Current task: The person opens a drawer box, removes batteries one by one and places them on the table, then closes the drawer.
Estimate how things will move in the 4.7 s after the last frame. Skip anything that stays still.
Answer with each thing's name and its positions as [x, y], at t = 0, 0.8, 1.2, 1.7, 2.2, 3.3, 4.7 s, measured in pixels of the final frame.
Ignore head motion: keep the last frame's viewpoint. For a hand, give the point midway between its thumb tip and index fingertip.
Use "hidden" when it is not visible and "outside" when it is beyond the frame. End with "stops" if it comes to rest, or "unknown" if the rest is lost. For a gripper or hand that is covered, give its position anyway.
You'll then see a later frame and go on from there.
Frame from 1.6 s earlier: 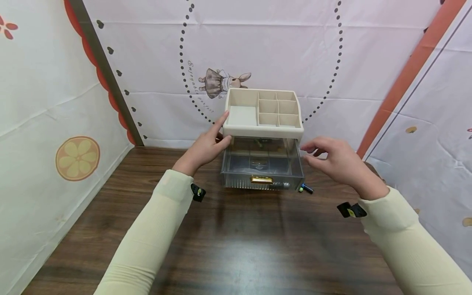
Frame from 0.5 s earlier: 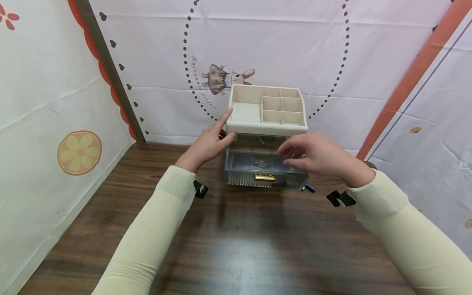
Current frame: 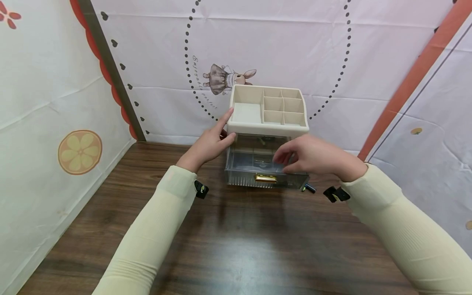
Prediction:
black and silver battery: hidden hidden hidden hidden [279, 158] [305, 151] [319, 160]
right hand: [276, 168] [278, 174] [280, 173] [271, 170] [277, 160] [304, 154] [318, 163]

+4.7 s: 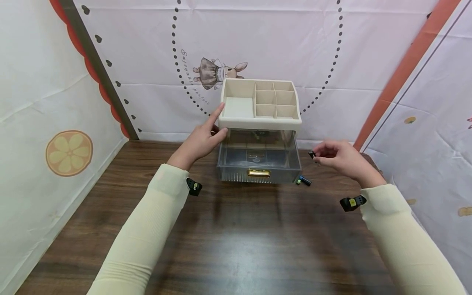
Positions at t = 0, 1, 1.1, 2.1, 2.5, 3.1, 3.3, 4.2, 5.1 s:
black and silver battery: [313, 154] [312, 166] [312, 167] [312, 177] [312, 180] [312, 181] [314, 181] stops
right hand: [311, 157] [311, 167] [311, 169] [313, 179] [312, 180] [312, 180] [313, 178] [304, 163] [290, 172]

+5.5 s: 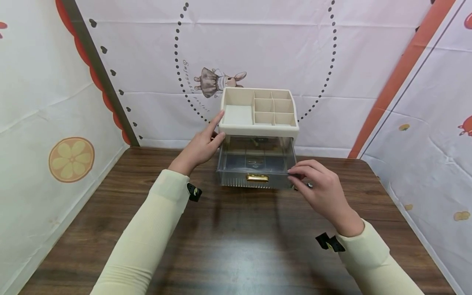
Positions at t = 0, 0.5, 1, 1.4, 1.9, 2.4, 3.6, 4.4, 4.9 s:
clear plastic drawer with gold handle: [257, 167] [257, 163] [258, 155] [257, 147] stops
right hand: [287, 178] [286, 168] [283, 154] [281, 142] [283, 138] [288, 140] [283, 149] [250, 163] [247, 163]

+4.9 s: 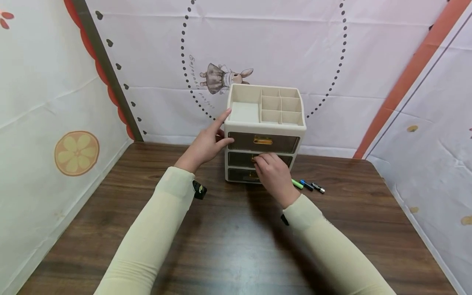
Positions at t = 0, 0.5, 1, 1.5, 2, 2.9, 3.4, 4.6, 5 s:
clear plastic drawer with gold handle: [258, 161] [258, 161] [259, 165] [260, 172] [260, 178] [260, 185] stops
right hand: [252, 162] [253, 159] [253, 166] [252, 177] [251, 187] [250, 198] [250, 197] [243, 186] [241, 176]

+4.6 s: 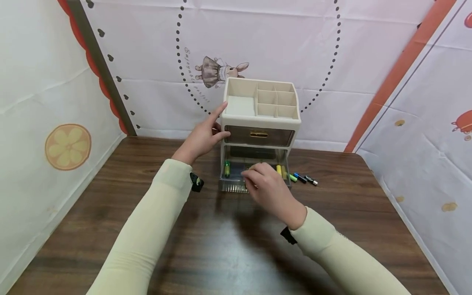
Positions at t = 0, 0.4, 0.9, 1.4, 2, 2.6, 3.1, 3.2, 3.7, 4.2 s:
dark blue battery: hidden hidden hidden hidden hidden [256, 175] [261, 171] [263, 169] [280, 163] [292, 162]
right hand: [240, 178] [237, 170] [252, 175] [262, 180] [264, 178] [258, 179] [259, 174] [261, 172] [277, 167] [290, 165]

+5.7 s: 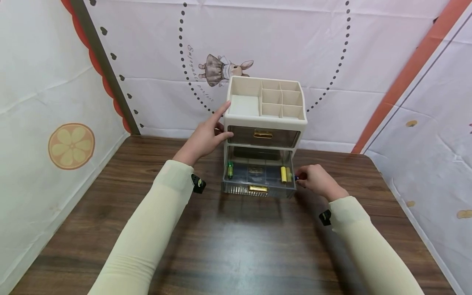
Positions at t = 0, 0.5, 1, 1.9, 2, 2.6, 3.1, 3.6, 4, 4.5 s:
dark blue battery: [297, 178] hidden hidden [300, 188] [300, 188] [300, 188] [300, 188] hidden hidden hidden
right hand: [295, 180] [293, 183] [293, 184] [295, 180] [295, 178] [292, 163] [276, 166] [276, 170] [272, 172] [271, 173]

